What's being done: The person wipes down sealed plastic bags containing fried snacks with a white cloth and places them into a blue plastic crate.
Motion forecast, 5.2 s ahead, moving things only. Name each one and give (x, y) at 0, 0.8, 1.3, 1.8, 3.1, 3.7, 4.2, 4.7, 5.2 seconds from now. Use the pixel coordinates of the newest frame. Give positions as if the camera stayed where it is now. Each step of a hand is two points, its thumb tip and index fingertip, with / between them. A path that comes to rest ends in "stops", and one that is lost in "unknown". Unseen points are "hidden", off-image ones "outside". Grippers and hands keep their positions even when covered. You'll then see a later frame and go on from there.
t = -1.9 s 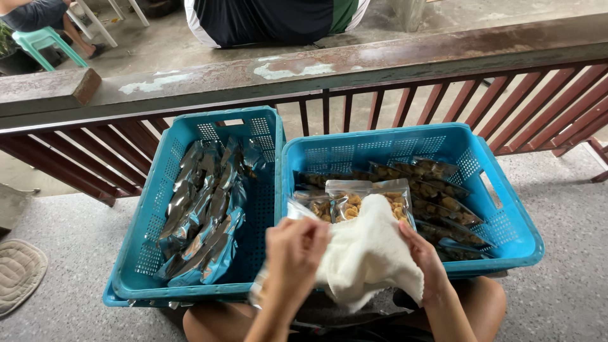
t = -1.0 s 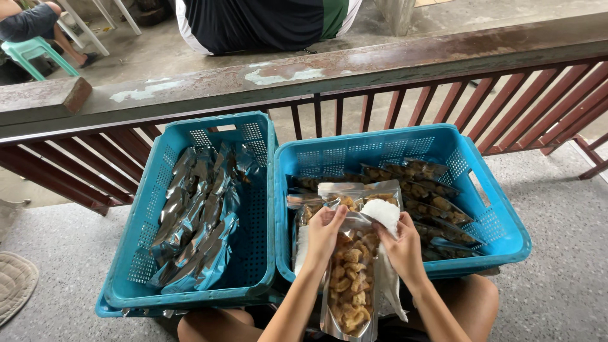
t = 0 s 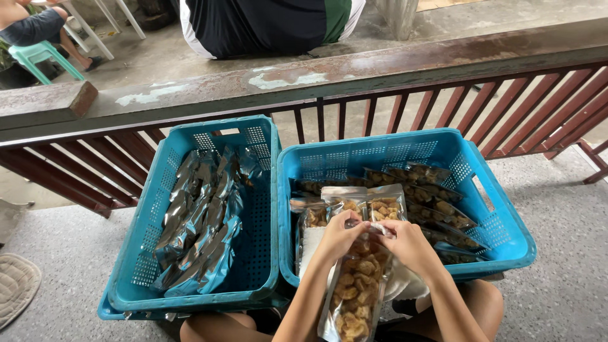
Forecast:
white cloth: (399, 276) (368, 241) (360, 230) (399, 264) (399, 266) (397, 264) (391, 264) (385, 268) (395, 271)
clear and silver snack pouch: (356, 285) (355, 292) (358, 293) (351, 285) (344, 278) (342, 278) (346, 285) (342, 290) (342, 288)
left hand: (370, 224)/(361, 226) (349, 232)/(346, 227) (349, 224)/(348, 225) (347, 225)/(356, 228) (335, 214)/(338, 220) (332, 216)/(339, 223) (341, 224)/(348, 218) (346, 223)/(351, 226) (341, 225)/(346, 225)
right hand: (380, 238)/(374, 224) (361, 249)/(360, 234) (360, 238)/(361, 227) (361, 228)/(360, 224) (393, 225)/(382, 227) (395, 228)/(380, 226) (347, 220)/(338, 210) (348, 237)/(347, 229) (367, 242)/(363, 236)

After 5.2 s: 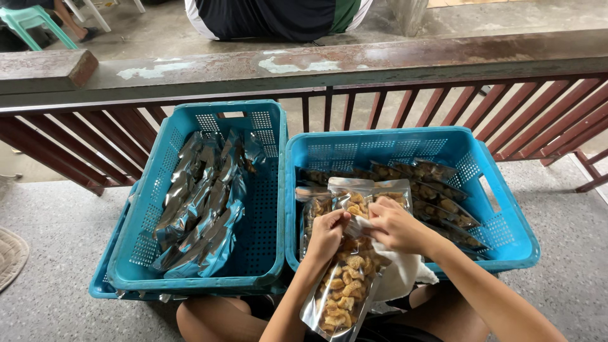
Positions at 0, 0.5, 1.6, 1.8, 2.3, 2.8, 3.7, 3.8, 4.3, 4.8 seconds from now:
white cloth: (399, 266) (394, 263) (391, 222) (377, 236) (367, 207) (358, 264) (386, 227) (386, 234) (362, 268) (363, 276)
clear and silver snack pouch: (344, 280) (343, 282) (352, 264) (347, 250) (352, 243) (320, 216) (344, 220) (346, 221) (320, 214) (347, 212)
left hand: (346, 217)/(351, 218) (345, 223)/(354, 218) (332, 222)/(302, 200) (358, 235)/(328, 210) (361, 258)/(346, 208) (313, 231)/(309, 202) (326, 260)/(342, 204) (327, 257)/(337, 204) (304, 231)/(314, 207) (312, 201)/(302, 181)
right hand: (371, 235)/(367, 230) (357, 228)/(353, 219) (381, 220)/(372, 229) (378, 232)/(356, 229) (374, 203)/(350, 191) (333, 276)/(361, 236) (349, 238)/(373, 197) (361, 228)/(367, 198) (333, 269)/(357, 230) (388, 253)/(378, 244)

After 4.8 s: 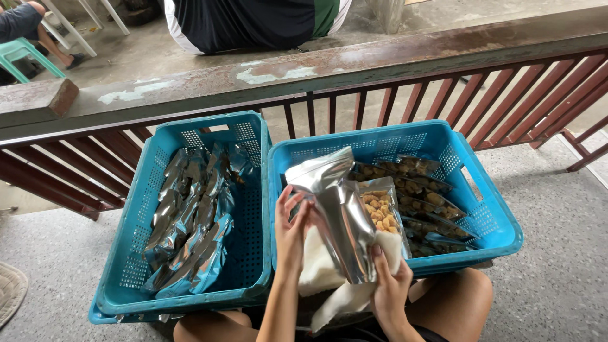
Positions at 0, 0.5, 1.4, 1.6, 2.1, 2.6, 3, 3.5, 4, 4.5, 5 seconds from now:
white cloth: (347, 276) (329, 256) (340, 275) (340, 275) (351, 267) (338, 265) (339, 259) (343, 253) (353, 254) (362, 255) (367, 259)
clear and silver snack pouch: (334, 214) (319, 210) (276, 208) (328, 207) (414, 214) stops
clear and silver snack pouch: hidden hidden hidden hidden hidden hidden hidden hidden (231, 222) (239, 224) (246, 226)
left hand: (298, 205)/(290, 187) (285, 229)/(306, 203) (241, 216)/(260, 190) (295, 210)/(321, 191) (340, 243)/(327, 251) (369, 247)/(374, 239) (331, 216)/(336, 208) (241, 215)/(218, 205) (226, 217)/(220, 214) (242, 232)/(232, 229) (245, 222)/(244, 231)
right hand: (380, 251)/(371, 243) (313, 246)/(327, 204) (333, 292)/(344, 220) (337, 263)/(351, 205) (409, 224)/(422, 198) (385, 238)/(384, 202) (377, 254)/(372, 245) (389, 207)/(371, 208) (398, 206)/(384, 203) (423, 205)/(405, 202) (433, 208)/(402, 196)

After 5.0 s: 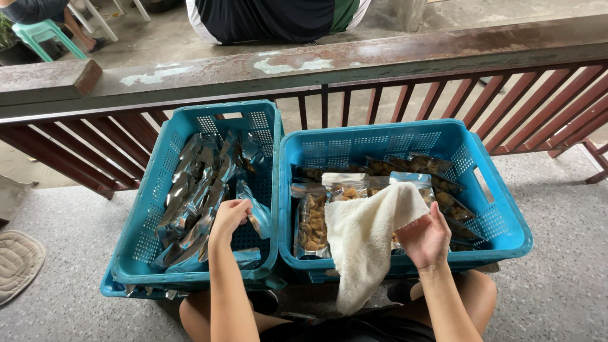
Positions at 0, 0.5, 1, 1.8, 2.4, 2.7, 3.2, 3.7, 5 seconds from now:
white cloth: (369, 237) (368, 238) (378, 248) (374, 243) (373, 254) stops
clear and silver snack pouch: (253, 211) (299, 243) (334, 246) (336, 249) (343, 252) (342, 257) (344, 256) (339, 250) (331, 252)
left hand: (251, 206)/(250, 215) (310, 202)/(304, 211) (338, 186)/(337, 184) (338, 195)/(332, 189) (339, 193)/(344, 189) (338, 187)/(344, 183) (341, 187)/(345, 187) (337, 182)/(347, 185) (328, 191)/(331, 190)
right hand: (437, 201)/(407, 188) (399, 244)/(387, 198) (376, 214)/(377, 204) (368, 201)/(367, 187) (350, 194)/(346, 192) (356, 206)/(344, 192) (362, 203)/(342, 189) (381, 205)/(376, 203) (373, 220)/(366, 213)

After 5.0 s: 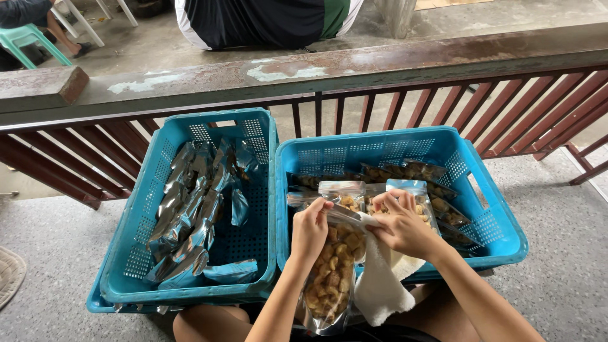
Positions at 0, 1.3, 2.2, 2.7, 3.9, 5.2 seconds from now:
white cloth: (382, 280) (355, 277) (347, 272) (350, 264) (355, 248) (352, 248)
clear and silver snack pouch: (331, 268) (350, 206) (308, 206) (312, 208) (336, 194) (326, 195)
left hand: (327, 204)/(329, 203) (353, 225)/(320, 196) (316, 243)/(295, 212) (320, 255)/(302, 217) (303, 210)/(307, 195) (330, 237)/(318, 201)
right hand: (372, 234)/(366, 226) (368, 240)/(353, 227) (328, 245)/(343, 210) (330, 241)/(346, 199) (326, 278)/(311, 244) (338, 200)/(347, 170)

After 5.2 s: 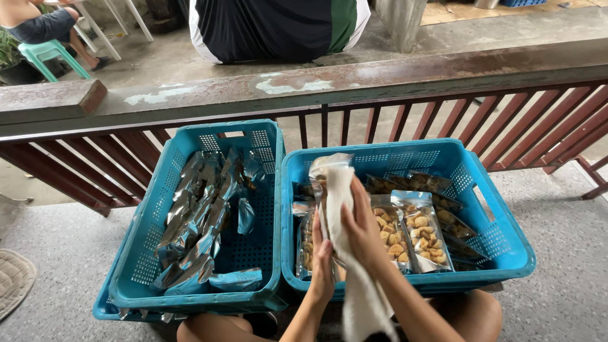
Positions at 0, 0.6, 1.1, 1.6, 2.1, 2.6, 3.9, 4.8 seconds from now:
white cloth: (353, 252) (348, 285) (355, 296) (353, 286) (345, 283) (350, 269) (349, 266) (377, 268)
clear and silver snack pouch: (328, 199) (289, 199) (345, 217) (439, 221) (454, 230) stops
clear and silver snack pouch: (245, 216) (245, 216) (245, 216) (245, 216) (245, 216) (245, 216) (241, 207) (336, 278)
left hand: (332, 242)/(321, 208) (276, 227)/(280, 197) (327, 244)/(329, 205) (355, 272)/(336, 240) (316, 241)/(315, 243) (379, 236)/(377, 204) (249, 206)/(255, 225) (334, 230)/(329, 220)
right hand: (340, 207)/(350, 178) (326, 288)/(334, 271) (361, 251)/(378, 204) (429, 232)/(448, 205) (422, 232)/(436, 214) (351, 248)/(353, 230) (367, 258)/(356, 238) (382, 251)/(377, 242)

